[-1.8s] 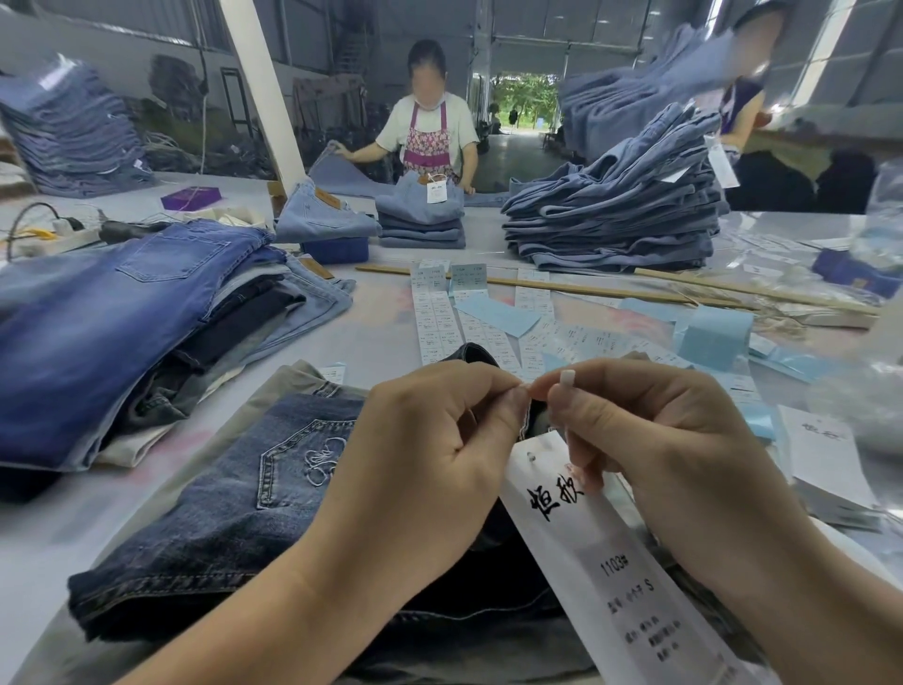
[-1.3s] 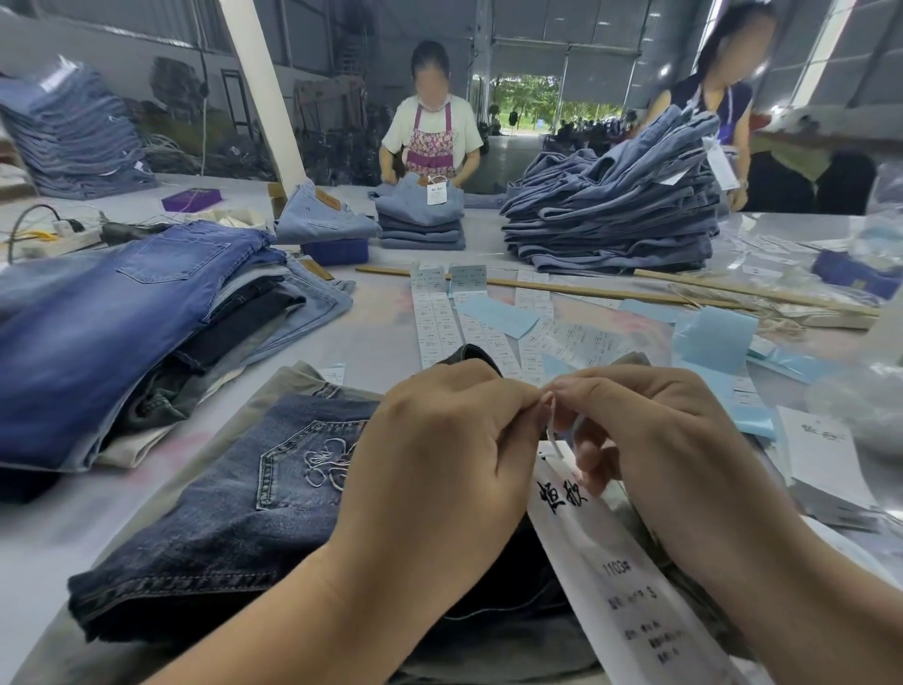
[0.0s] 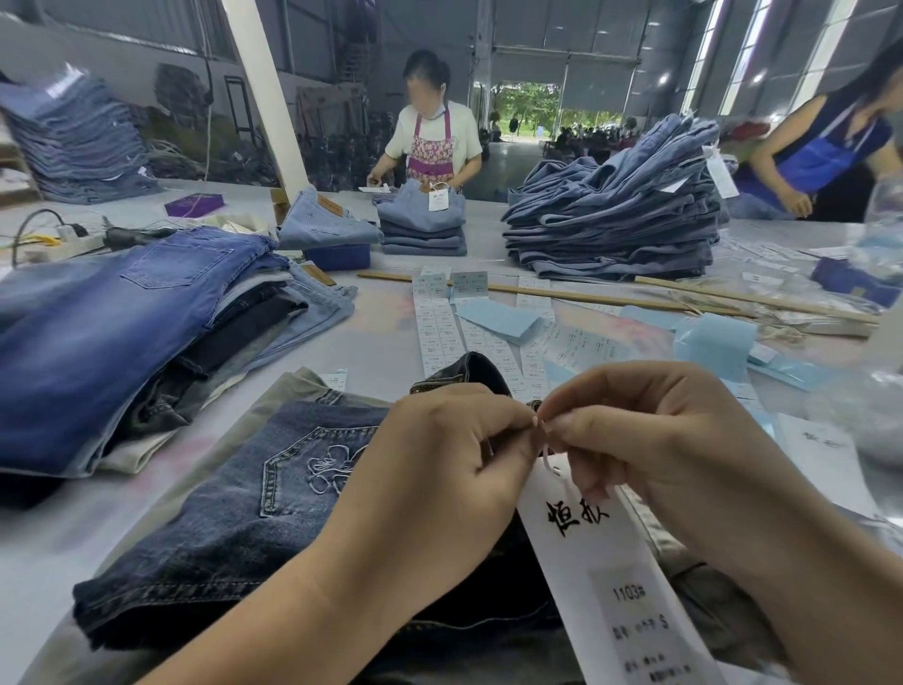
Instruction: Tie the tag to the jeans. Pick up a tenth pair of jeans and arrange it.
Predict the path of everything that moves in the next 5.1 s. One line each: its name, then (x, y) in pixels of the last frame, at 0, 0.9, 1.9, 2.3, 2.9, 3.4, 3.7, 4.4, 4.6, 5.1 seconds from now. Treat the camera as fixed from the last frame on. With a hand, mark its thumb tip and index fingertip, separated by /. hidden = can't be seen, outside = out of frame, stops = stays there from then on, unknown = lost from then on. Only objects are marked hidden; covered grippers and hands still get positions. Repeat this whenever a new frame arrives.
white hang tag with size S sticker: (610, 579) (609, 594) (610, 597) (611, 596) (621, 586) (556, 565) (565, 544) hidden hidden hidden
folded faded indigo jeans: (120, 332) (120, 332) (120, 332) (120, 332) (120, 332) (120, 332) (120, 332) (120, 332) (120, 332) (86, 331)
left hand: (548, 426)/(559, 446) (531, 436)/(522, 475) (531, 446)/(495, 487) (535, 440)/(505, 491) (542, 454)/(533, 445) (508, 443)/(490, 448) (431, 407)/(427, 418) (278, 399)/(258, 408) (196, 372)/(172, 370) (157, 340)/(153, 336)
right hand: (553, 436)/(529, 428) (545, 439)/(523, 435) (538, 445)/(517, 443) (537, 446)/(516, 448) (530, 444)/(517, 455) (490, 456)/(480, 461) (479, 438)/(462, 426) (288, 406)/(308, 405) (256, 378)/(272, 376) (205, 352)/(202, 340)

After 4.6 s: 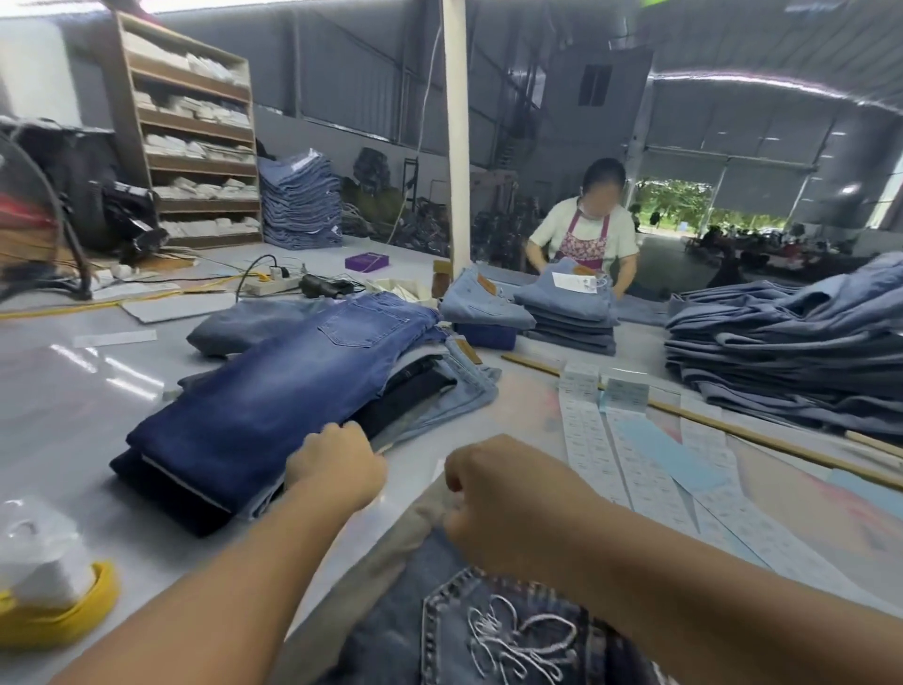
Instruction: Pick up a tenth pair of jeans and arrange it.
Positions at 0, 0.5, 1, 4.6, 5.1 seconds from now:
left hand: (371, 449)/(349, 439) (337, 399)/(333, 392) (304, 440)/(315, 436) unknown
right hand: (454, 500)/(468, 502) (376, 425)/(375, 410) (390, 411)/(380, 364) unknown

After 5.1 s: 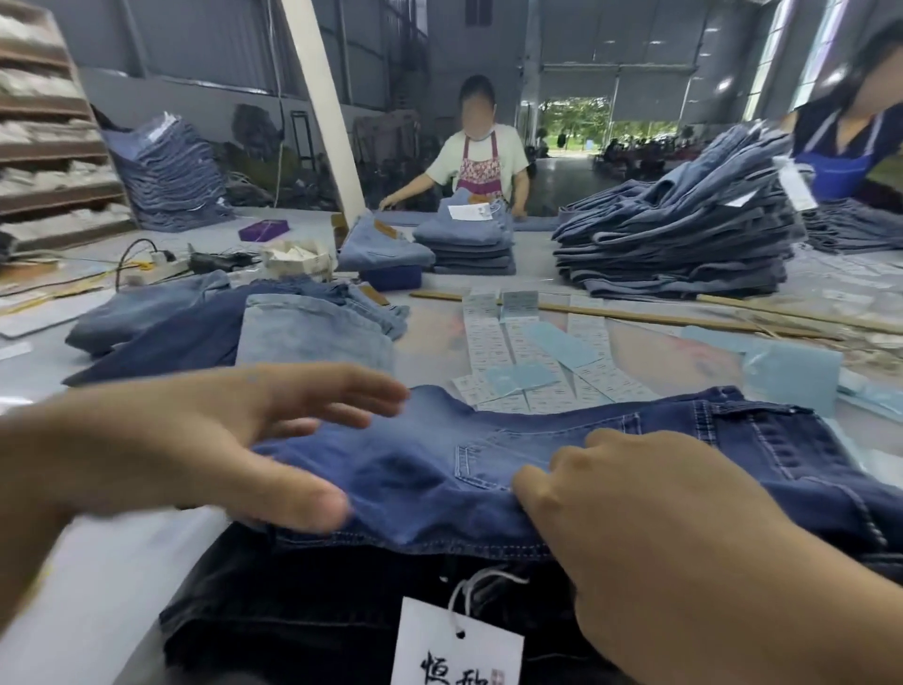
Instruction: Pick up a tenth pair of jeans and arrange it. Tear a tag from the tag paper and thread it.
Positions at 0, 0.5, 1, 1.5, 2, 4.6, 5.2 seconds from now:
folded faded indigo jeans: hidden (559, 467) (597, 493) (622, 549) (690, 581) (640, 479) (703, 450)
left hand: (319, 585)/(419, 411) (555, 487)/(544, 474) (663, 508)/(621, 481) (805, 493)/(785, 530) outside/(798, 484) (804, 414)/(784, 422) (707, 419)/(725, 399)

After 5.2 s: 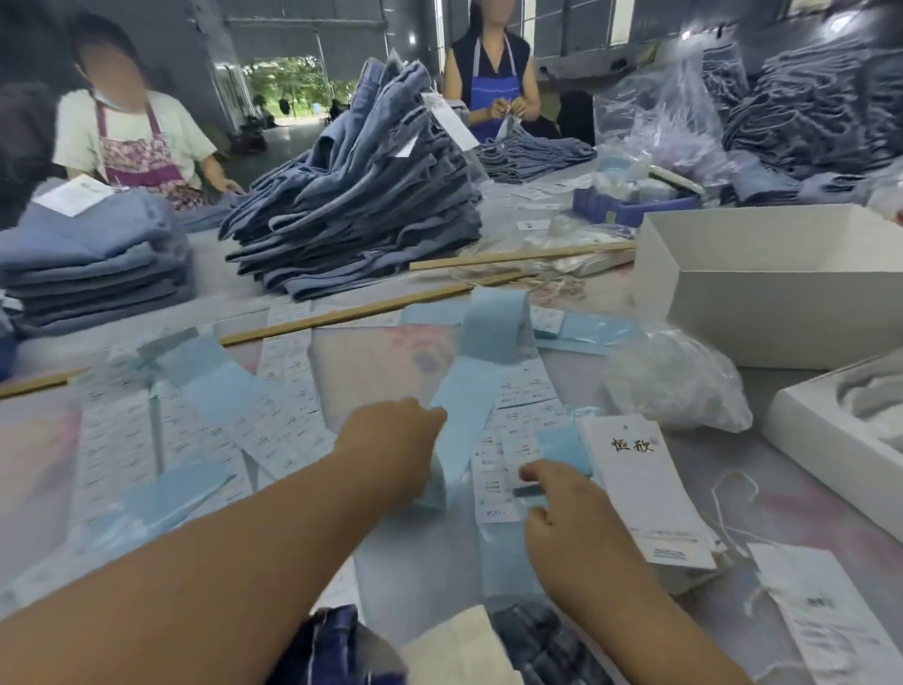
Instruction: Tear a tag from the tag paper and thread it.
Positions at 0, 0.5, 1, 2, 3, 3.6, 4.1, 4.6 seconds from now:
small size M sticker: (494, 494) (494, 494) (496, 500) (490, 499) (704, 472) (697, 482) (662, 486) (663, 489)
left hand: (415, 466)/(431, 422) (472, 493)/(480, 474) (506, 517)/(487, 492) (492, 500)/(489, 499) (620, 423)/(663, 451) (668, 436)/(692, 423) (643, 434)/(652, 445) (643, 456)/(644, 460)
right hand: (536, 506)/(512, 467) (520, 535)/(513, 505) (513, 545)/(503, 513) (506, 554)/(507, 491) (739, 462)/(717, 461) (684, 490)/(687, 503) (666, 483)/(669, 458) (662, 484)/(654, 471)

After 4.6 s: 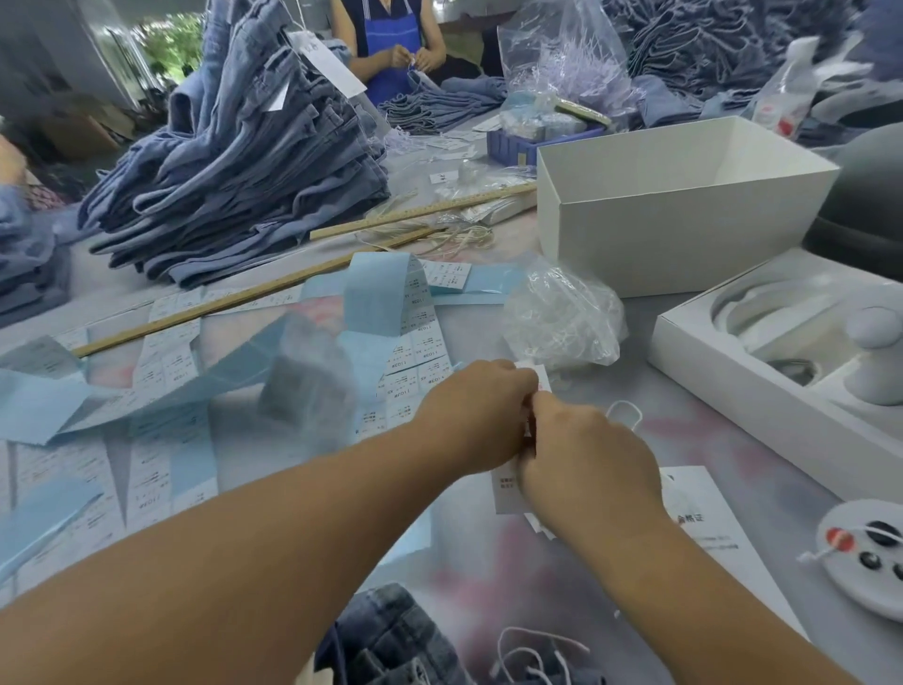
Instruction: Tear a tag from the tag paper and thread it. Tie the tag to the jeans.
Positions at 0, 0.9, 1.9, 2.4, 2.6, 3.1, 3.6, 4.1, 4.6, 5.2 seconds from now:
small size M sticker: (528, 434) (532, 439) (549, 456) (408, 551) (272, 643) hidden hidden hidden hidden hidden
white hang tag with red print: (519, 445) (537, 440) (553, 458) (595, 449) (523, 454) hidden hidden hidden hidden hidden
white tag string: (624, 414) (615, 427) (596, 423) (604, 443) (551, 422) (290, 629) hidden hidden hidden hidden
left hand: (523, 402)/(523, 407) (522, 411)/(498, 414) (537, 392)/(564, 415) (586, 400)/(584, 408) (530, 390)/(542, 420) unknown
right hand: (535, 428)/(529, 417) (624, 471)/(612, 469) (613, 398)/(623, 428) (589, 400)/(584, 423) (541, 372)/(540, 407) unknown

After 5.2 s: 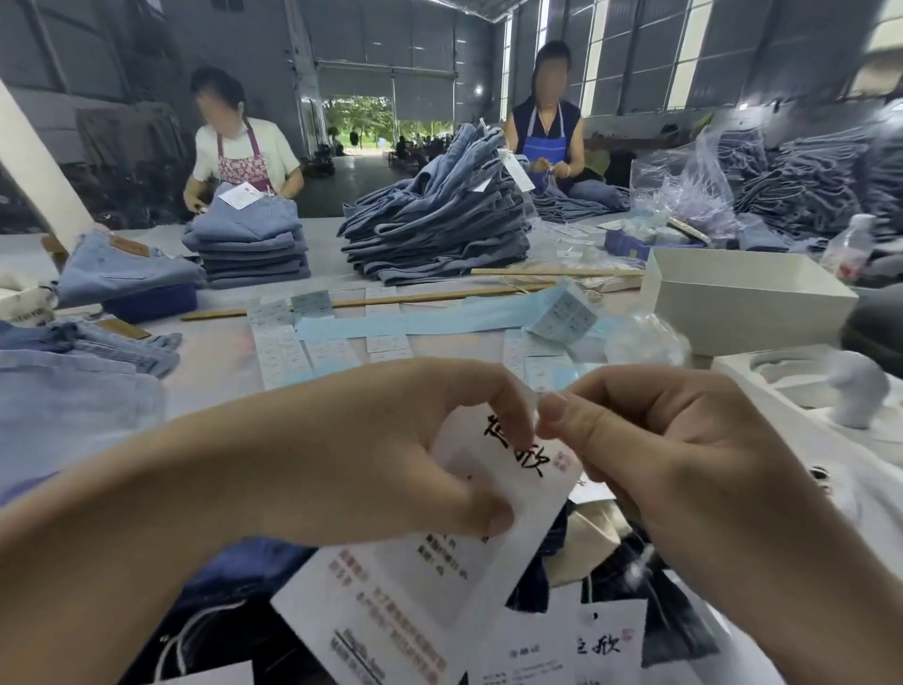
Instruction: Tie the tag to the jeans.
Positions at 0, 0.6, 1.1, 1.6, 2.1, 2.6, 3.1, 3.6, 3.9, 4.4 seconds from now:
folded faded indigo jeans: (240, 565) (240, 565) (240, 565) (240, 565) (240, 565) (240, 565) (240, 565) (240, 565) (240, 565) (230, 479)
small size M sticker: (459, 530) (443, 620) (448, 602) (454, 604) (468, 606) (455, 603) (433, 645) (441, 659) (459, 672) outside
white hang tag with red print: (437, 544) (435, 612) (437, 602) (438, 610) (445, 618) (440, 622) (410, 645) (419, 668) (436, 676) (623, 681)
white tag string: (543, 412) (571, 500) (587, 515) (584, 518) (564, 474) (552, 476) (597, 555) (601, 553) (602, 550) (615, 571)
left hand: (518, 517)/(542, 445) (522, 612)/(565, 435) (529, 583)/(536, 463) (539, 581)/(531, 511) (586, 485)/(600, 467) (552, 474)/(553, 481) (555, 506)/(562, 456) (574, 519)/(602, 478) (601, 537)/(617, 491) (572, 520)/(561, 526)
right hand: (534, 399)/(528, 432) (565, 497)/(561, 542) (559, 497)/(574, 531) (556, 516)/(564, 537) (557, 499)/(582, 546) (555, 490)/(553, 462) (580, 560)/(592, 591) (592, 569)/(591, 588) (581, 565)/(588, 582) (549, 564)/(580, 613)

